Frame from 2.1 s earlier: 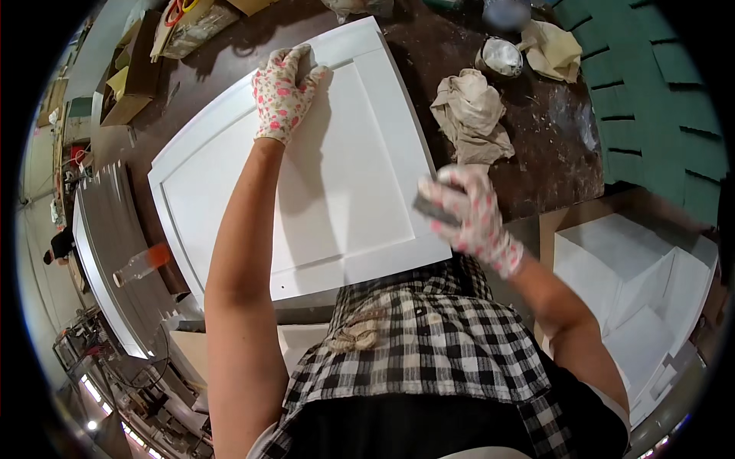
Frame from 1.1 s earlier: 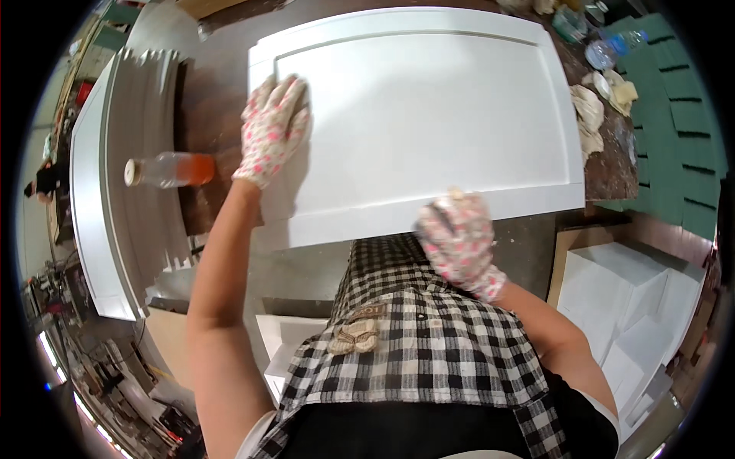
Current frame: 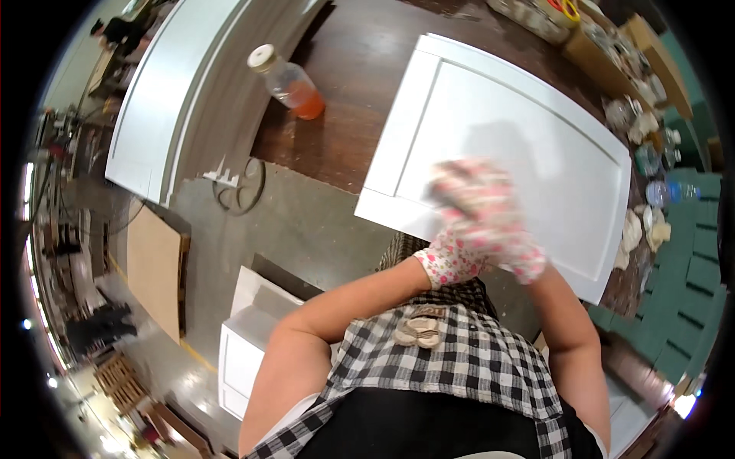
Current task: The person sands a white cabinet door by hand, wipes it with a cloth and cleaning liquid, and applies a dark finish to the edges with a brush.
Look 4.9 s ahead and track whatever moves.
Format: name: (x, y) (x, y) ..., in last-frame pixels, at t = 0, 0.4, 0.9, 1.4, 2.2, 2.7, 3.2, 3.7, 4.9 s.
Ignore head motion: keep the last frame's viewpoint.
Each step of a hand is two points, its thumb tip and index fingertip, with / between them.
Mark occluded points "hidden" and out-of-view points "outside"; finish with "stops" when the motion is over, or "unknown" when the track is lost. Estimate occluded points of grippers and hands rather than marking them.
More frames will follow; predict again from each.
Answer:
gray sanding sponge: (450, 197) (414, 144) (421, 224) (454, 81) (479, 44) (511, 58) (578, 100) (562, 88) (556, 69)
left hand: (495, 258)/(502, 224) (530, 258)/(541, 244) (531, 262)/(546, 242) (536, 264)/(545, 252) (533, 274)/(551, 258) (522, 282)/(537, 262) (512, 285)/(538, 260) (467, 98)/(451, 62) (488, 94)/(468, 66)
right hand: (447, 212)/(436, 182) (417, 141)/(401, 113) (429, 249)/(401, 235) (454, 98)/(445, 68) (478, 45)/(480, 28) (514, 60)/(516, 51) (579, 107)/(578, 90) (561, 95)/(562, 79) (546, 64)/(544, 51)

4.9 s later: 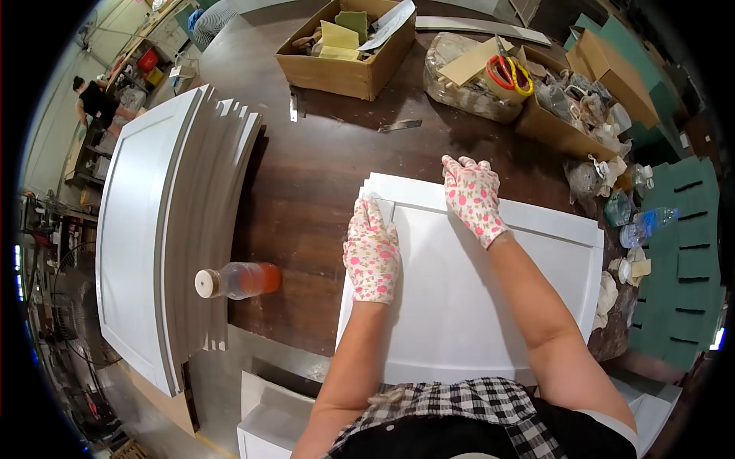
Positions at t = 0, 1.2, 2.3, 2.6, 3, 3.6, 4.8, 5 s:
gray sanding sponge: (457, 173) (566, 209) (593, 221) (600, 229) (582, 221) (368, 179) (598, 251) (581, 247)
left hand: (388, 225)/(366, 201) (357, 226)/(341, 200) (342, 224)/(328, 200) (346, 224)/(331, 200) (354, 226)/(336, 200) (386, 239)/(345, 206) (370, 233)/(345, 202) (363, 230)/(338, 201)
right hand: (446, 172)/(443, 157) (568, 215)/(565, 200) (591, 226)/(588, 213) (595, 229)/(594, 217) (575, 224)/(579, 211) (371, 189)/(362, 161) (595, 262)/(593, 250) (579, 250)/(573, 240)

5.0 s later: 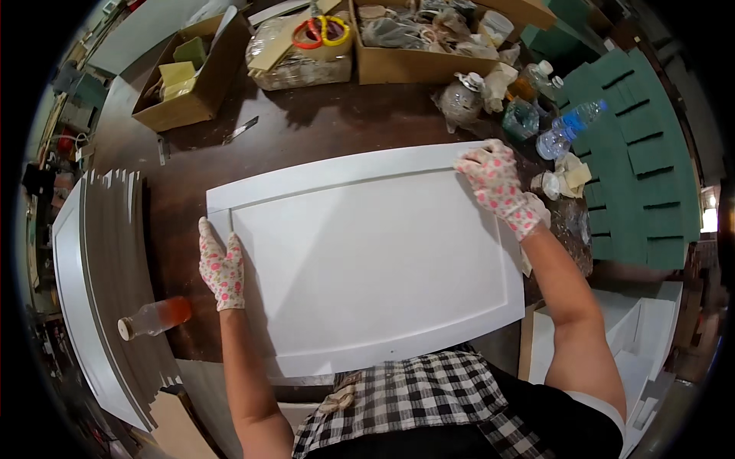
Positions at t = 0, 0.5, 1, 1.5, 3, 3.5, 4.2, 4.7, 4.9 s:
gray sanding sponge: (472, 170) (499, 232) (504, 283) (497, 181) (458, 319) (511, 300) (449, 324) (380, 342) (332, 347)
right hand: (471, 175)/(458, 165) (500, 247)/(494, 241) (508, 298)/(505, 294) (489, 189)/(483, 183) (464, 339)/(451, 326) (519, 308)/(505, 294) (457, 339)/(441, 324) (389, 357)/(369, 342) (338, 365)/(314, 353)

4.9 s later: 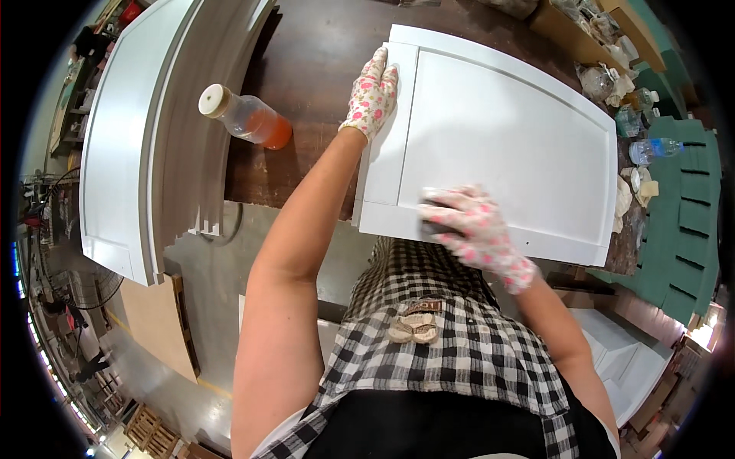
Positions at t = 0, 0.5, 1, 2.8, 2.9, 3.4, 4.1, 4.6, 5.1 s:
white cabinet door: (500, 147) (500, 147) (510, 162) (489, 161) stops
gray sanding sponge: (435, 217) (463, 189) (629, 248) (619, 260) stops
beige wiping cloth: (622, 201) (622, 201) (622, 201) (416, 205) (526, 225) (504, 217) (583, 145) (601, 371) (596, 273)
plastic bottle of orange liquid: (247, 118) (247, 118) (247, 118) (242, 113) (292, 111) (312, 113) (230, 114) (253, 85) (272, 82)
left hand: (393, 70)/(382, 52) (409, 70)/(406, 58) (374, 70)/(375, 59) (295, 117)/(250, 95) (352, 125)/(299, 96) (365, 129)/(313, 101) (271, 122)/(231, 110) (288, 95)/(252, 77) (303, 94)/(267, 76)
right hand: (439, 237)/(425, 213) (455, 211)/(455, 170) (620, 243)/(631, 234) (442, 209)/(426, 197) (515, 240)/(510, 218) (484, 227)/(491, 199) (620, 167)/(610, 137) (641, 357)/(639, 345) (659, 280)/(665, 262)

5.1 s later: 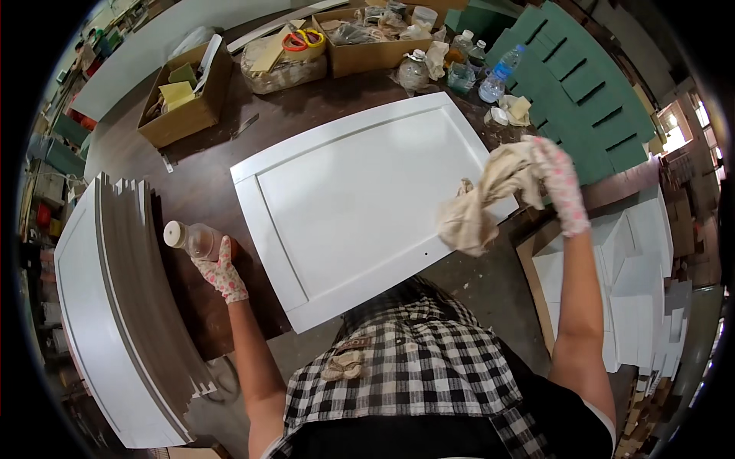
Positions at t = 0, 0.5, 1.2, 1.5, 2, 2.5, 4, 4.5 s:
beige wiping cloth: (488, 197) (427, 155) (321, 277) (382, 245) (519, 184) (312, 198) (544, 227) (498, 209)
left hand: (224, 239)/(192, 239) (281, 264)/(252, 248) (268, 264)/(251, 249) (264, 261)/(246, 245) (254, 265)/(240, 250) (258, 243)/(234, 232) (256, 233)/(234, 224) (257, 236)/(233, 227)
right hand: (536, 153)/(533, 139) (395, 164)/(409, 139) (326, 294)/(305, 291) (393, 269)/(372, 262) (528, 175)/(524, 172) (341, 224)/(317, 218) (543, 212)/(540, 207) (495, 211)/(492, 207)

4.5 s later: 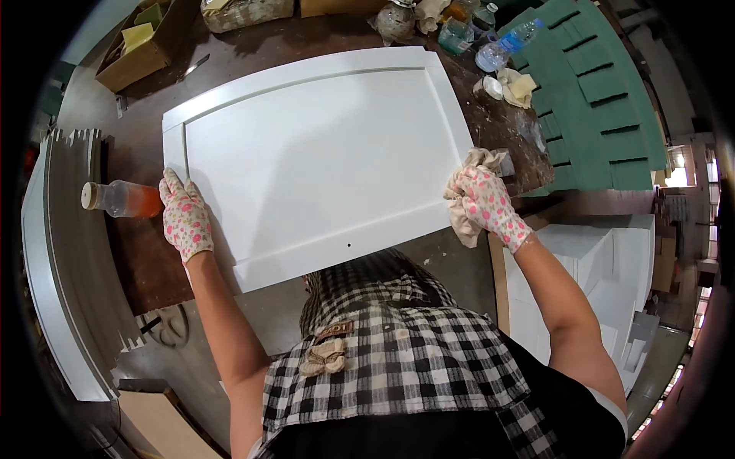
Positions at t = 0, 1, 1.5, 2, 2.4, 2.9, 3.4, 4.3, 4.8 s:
beige wiping cloth: (471, 193) (518, 273) (456, 179) (228, 157) (455, 195) (535, 250) (540, 231) (478, 196) (531, 225)
left hand: (189, 182)/(168, 171) (194, 179)/(171, 168) (185, 193)/(178, 176) (184, 189)/(181, 177) (184, 192)/(174, 177) (180, 193)/(169, 177) (206, 175)/(206, 143) (468, 165)/(480, 155) (517, 234)/(530, 177)
right hand: (466, 194)/(464, 188) (520, 252)/(523, 243) (460, 147)/(464, 128) (198, 203)/(189, 168) (437, 215)/(421, 199) (534, 259)/(534, 251) (563, 256)/(564, 249) (507, 244)/(514, 219) (554, 218)/(546, 206)

